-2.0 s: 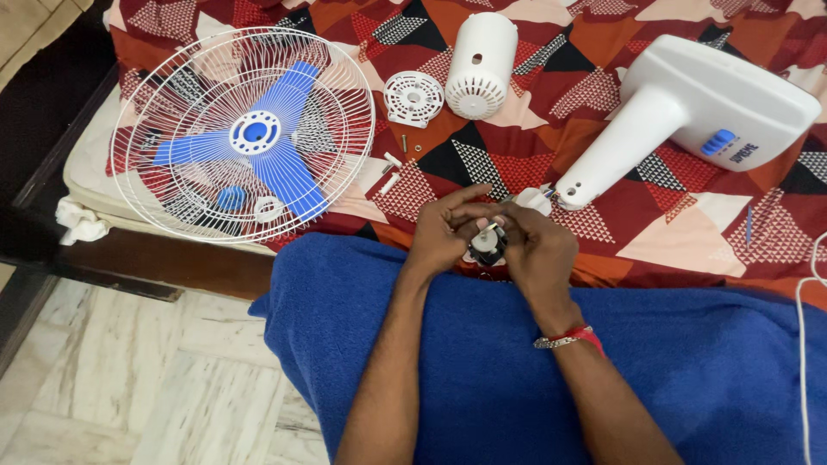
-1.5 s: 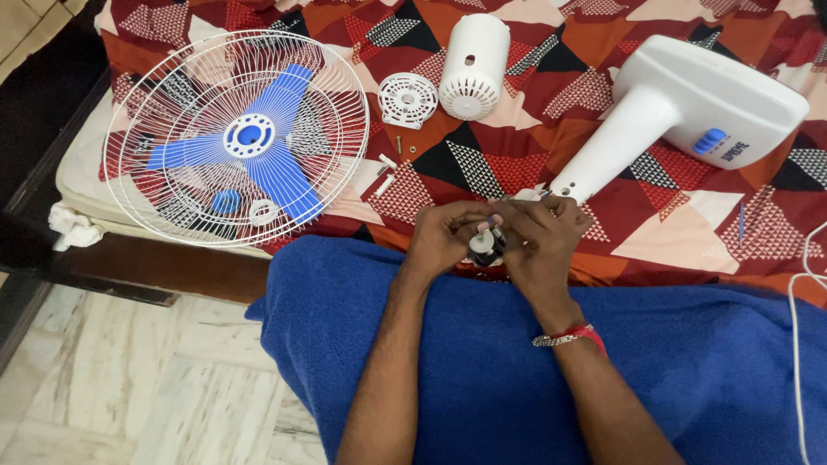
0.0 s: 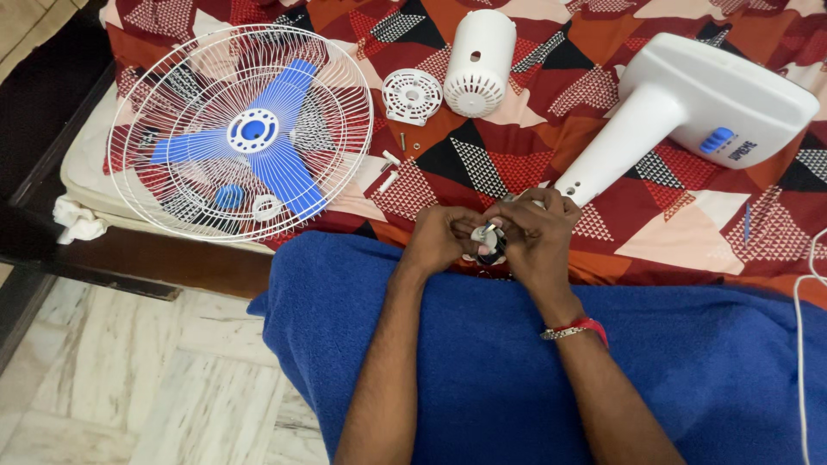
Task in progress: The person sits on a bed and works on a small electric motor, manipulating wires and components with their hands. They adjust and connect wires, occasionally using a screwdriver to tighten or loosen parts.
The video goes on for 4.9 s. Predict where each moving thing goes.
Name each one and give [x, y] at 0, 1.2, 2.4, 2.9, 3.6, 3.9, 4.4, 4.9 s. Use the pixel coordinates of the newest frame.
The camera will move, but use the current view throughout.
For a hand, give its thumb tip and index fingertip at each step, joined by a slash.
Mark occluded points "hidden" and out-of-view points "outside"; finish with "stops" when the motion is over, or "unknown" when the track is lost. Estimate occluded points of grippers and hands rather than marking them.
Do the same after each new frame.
right hand: [495, 218]/[489, 213] [493, 214]/[498, 207] [491, 214]/[495, 208] [514, 231]/[493, 230] [476, 223]/[498, 221] [490, 222]/[513, 223] [486, 236]/[485, 217] [485, 226]/[509, 224]

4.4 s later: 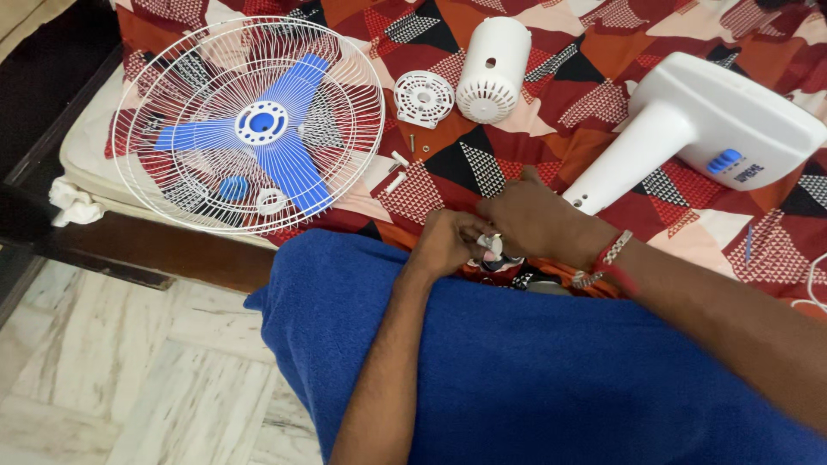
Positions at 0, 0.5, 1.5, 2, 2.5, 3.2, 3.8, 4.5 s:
right hand: [496, 242]/[496, 223] [497, 233]/[520, 232] [495, 235]/[521, 235] [492, 259]/[514, 236] [506, 250]/[511, 239] [520, 242]/[512, 231] [517, 245]/[511, 232] [511, 239]/[524, 232]

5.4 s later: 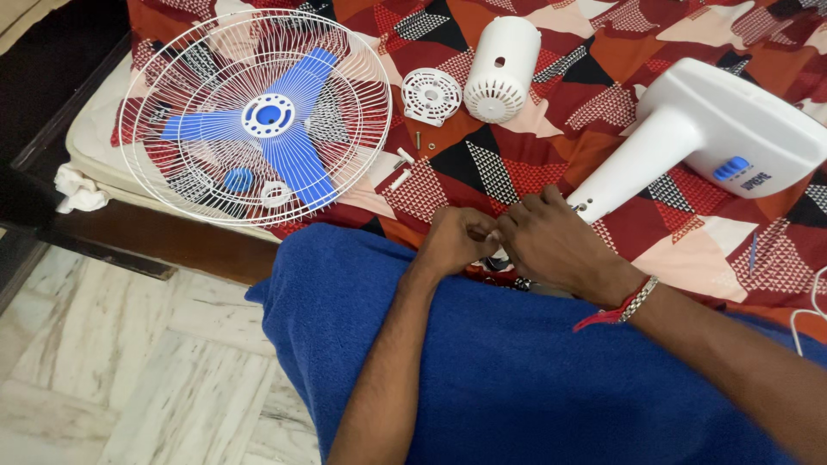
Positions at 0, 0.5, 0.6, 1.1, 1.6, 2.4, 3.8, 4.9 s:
small fan motor with white bracket: [496, 257] [501, 253] [500, 253] [497, 258] [499, 253] [494, 255] [495, 253] [517, 246]
left hand: [499, 239]/[497, 230] [498, 244]/[498, 232] [498, 245]/[498, 231] [495, 245]/[494, 232] [500, 245]/[498, 231] [494, 246]/[494, 229] [501, 248]/[494, 236] [517, 226]/[509, 193]
right hand: [509, 244]/[517, 230] [518, 249]/[520, 234] [520, 251]/[510, 232] [507, 236]/[526, 237] [512, 238]/[516, 231] [509, 242]/[512, 230] [515, 245]/[513, 231] [551, 240]/[551, 244]

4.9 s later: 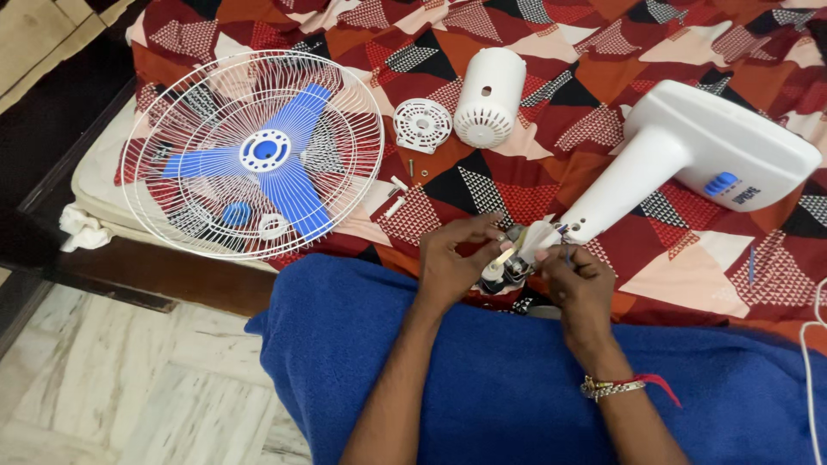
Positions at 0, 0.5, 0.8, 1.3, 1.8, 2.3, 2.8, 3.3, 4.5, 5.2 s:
small fan motor with white bracket: [509, 264] [530, 255] [523, 241] [514, 255] [512, 258] [514, 258] [517, 260] [515, 256] stops
thin blue-handled screwdriver: hidden hidden hidden hidden hidden hidden [825, 245] hidden hidden [732, 278]
left hand: [508, 243]/[499, 212] [528, 254]/[533, 231] [531, 268]/[546, 243] [494, 278]/[497, 255] [490, 276]/[496, 255] [490, 276]/[494, 252] [495, 276]/[498, 253] [493, 278]/[497, 251] [514, 281]/[508, 241] [500, 255]/[492, 241]
right hand: [543, 256]/[544, 260] [529, 262]/[527, 253] [537, 264]/[538, 251] [732, 221]/[741, 215] [732, 261]/[745, 256] [738, 262]/[751, 258] [781, 225]/[785, 231] [565, 250]/[572, 234] [572, 241]/[571, 219] [743, 284]/[740, 271]

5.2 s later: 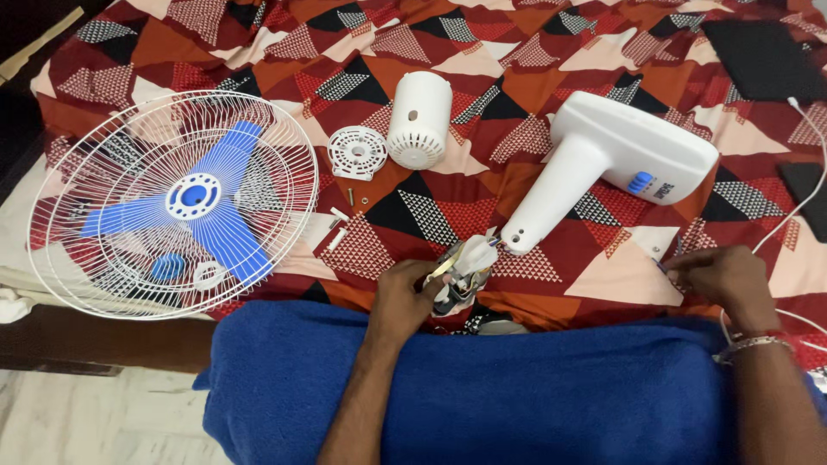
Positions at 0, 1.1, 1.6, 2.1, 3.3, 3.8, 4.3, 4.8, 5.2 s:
small fan motor with white bracket: [457, 276] [455, 280] [459, 277] [458, 268] [439, 275] [441, 275] [442, 273] [435, 255] [420, 255]
left hand: [448, 277]/[440, 264] [452, 278]/[446, 268] [465, 303]/[433, 244] [449, 274]/[423, 241] [386, 258]/[372, 249] [382, 266]/[386, 255] [423, 260]/[420, 265] [459, 262]/[406, 245] [434, 254]/[413, 239]
right hand: [677, 276]/[672, 264] [470, 283]/[477, 232] [479, 273]/[485, 235] [495, 239]/[502, 231] [481, 274]/[473, 279] [470, 261]/[469, 283] [469, 258]/[467, 275] [482, 248]/[473, 255] [486, 256]/[479, 251]

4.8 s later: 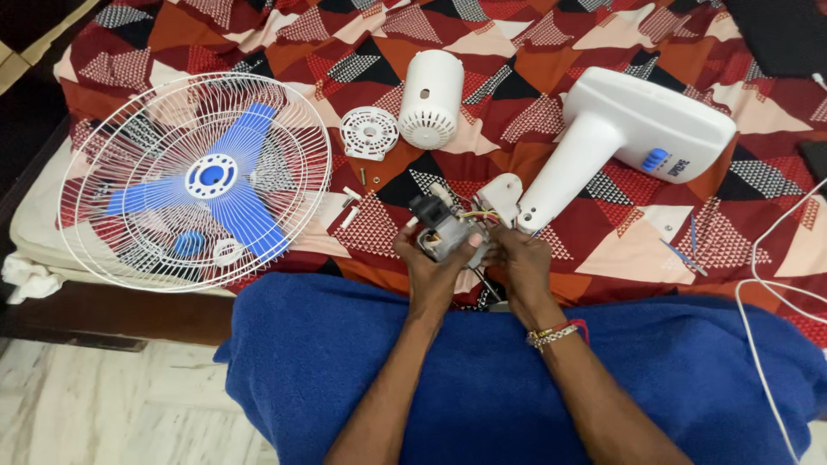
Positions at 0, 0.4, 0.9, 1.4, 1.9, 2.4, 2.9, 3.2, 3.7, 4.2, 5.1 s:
small fan motor with white bracket: [450, 234] [434, 234] [445, 233] [444, 230] [449, 237] [444, 230] [443, 234] [434, 236] [440, 235] [435, 233] [433, 240]
left hand: [473, 239]/[420, 225] [448, 232]/[428, 218] [465, 235]/[436, 220] [476, 241]/[434, 211] [460, 233]/[445, 220] [475, 240]/[435, 212] [458, 236]/[431, 220] [434, 226]/[431, 221] [451, 233]/[441, 221] [449, 231]/[431, 217] [434, 228]/[430, 224]
right hand: [496, 227]/[487, 235] [500, 234]/[493, 230] [488, 229]/[488, 233] [489, 232]/[487, 241] [492, 241]/[492, 242] [491, 234]/[493, 243] [489, 233]/[488, 243] [497, 228]/[508, 213] [485, 234]/[492, 216] [476, 235]/[494, 236] [479, 254]/[465, 233]

